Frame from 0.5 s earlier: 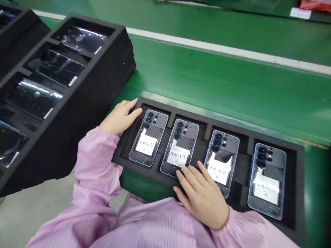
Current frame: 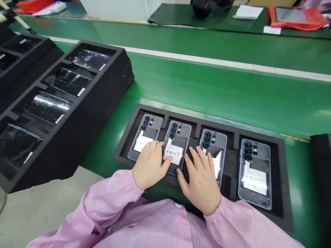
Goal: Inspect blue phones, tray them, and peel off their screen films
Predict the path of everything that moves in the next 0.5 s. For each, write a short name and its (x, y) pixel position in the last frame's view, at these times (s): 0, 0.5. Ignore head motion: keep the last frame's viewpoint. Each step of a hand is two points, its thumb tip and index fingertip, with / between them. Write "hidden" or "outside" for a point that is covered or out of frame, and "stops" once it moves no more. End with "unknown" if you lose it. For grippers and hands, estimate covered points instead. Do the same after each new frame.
blue phone with exposed battery: (175, 147) (190, 157)
left hand: (168, 155)/(165, 145) (182, 159)/(186, 141)
right hand: (180, 169)/(184, 155) (206, 182)/(207, 154)

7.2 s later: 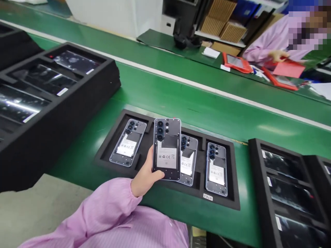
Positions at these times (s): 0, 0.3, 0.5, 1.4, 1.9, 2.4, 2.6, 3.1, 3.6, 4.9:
blue phone with exposed battery: (167, 149) (169, 150) (168, 149) (168, 157) (168, 154) (167, 158) (168, 159) (167, 160) (168, 159) (163, 145)
left hand: (163, 173)/(158, 144) (167, 171)/(159, 143) (163, 171)/(158, 143) (164, 174)/(165, 148) (158, 174)/(167, 149) (157, 176)/(171, 151) (159, 179)/(174, 155) (161, 174)/(174, 155) (164, 176)/(170, 151) (162, 170)/(156, 143)

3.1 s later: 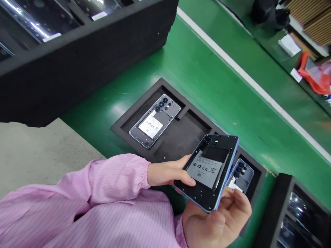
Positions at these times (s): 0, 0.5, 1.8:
blue phone with exposed battery: (207, 171) (208, 169) (201, 147)
left hand: (196, 185)/(205, 162) (198, 188)/(204, 156) (194, 177)/(189, 139)
right hand: (219, 210)/(233, 190) (215, 208)/(234, 195) (204, 179)/(203, 174)

